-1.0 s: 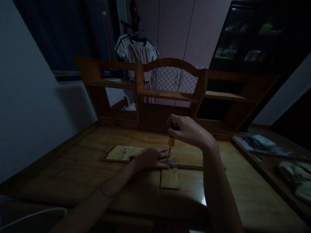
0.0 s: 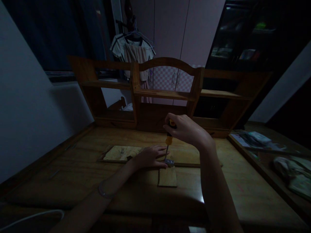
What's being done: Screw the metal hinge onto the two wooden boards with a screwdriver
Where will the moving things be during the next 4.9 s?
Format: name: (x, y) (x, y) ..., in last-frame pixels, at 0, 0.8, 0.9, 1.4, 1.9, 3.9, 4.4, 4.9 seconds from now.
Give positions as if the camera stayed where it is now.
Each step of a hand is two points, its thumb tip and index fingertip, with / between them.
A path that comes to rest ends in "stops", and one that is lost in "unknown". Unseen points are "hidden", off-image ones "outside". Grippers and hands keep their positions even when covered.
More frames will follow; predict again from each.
yellow and black screwdriver: (169, 139) (170, 139) (170, 139) (171, 136) (174, 134) hidden hidden (226, 182)
right hand: (167, 126)/(166, 125) (168, 126)/(167, 125) (169, 126)/(167, 124) (173, 122)/(171, 120) (176, 120)/(174, 118) unknown

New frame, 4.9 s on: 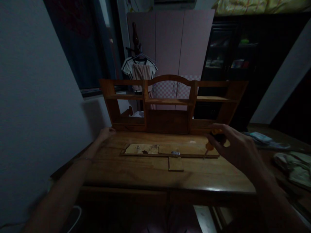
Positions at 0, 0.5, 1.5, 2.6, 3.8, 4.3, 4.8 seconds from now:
yellow and black screwdriver: (210, 146) (192, 120) (187, 126) (182, 129) (180, 131) stops
left hand: (130, 123)/(128, 121) (180, 147)/(180, 146) (179, 151)/(180, 151) (179, 151)/(180, 152) (168, 134)/(169, 137) (167, 140)/(169, 143) (167, 142)/(169, 145)
right hand: (209, 135)/(207, 126) (193, 112)/(193, 109) (188, 119)/(188, 117) (181, 121)/(182, 119) (179, 121)/(177, 121) stops

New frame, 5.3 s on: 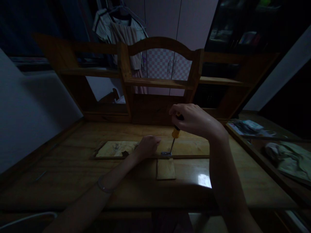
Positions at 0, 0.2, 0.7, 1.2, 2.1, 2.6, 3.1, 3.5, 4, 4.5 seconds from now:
left hand: (156, 143)/(158, 146) (159, 143)/(160, 146) (167, 158)/(166, 152) (168, 157)/(165, 153) (169, 157)/(165, 152) (170, 158)/(164, 152) stops

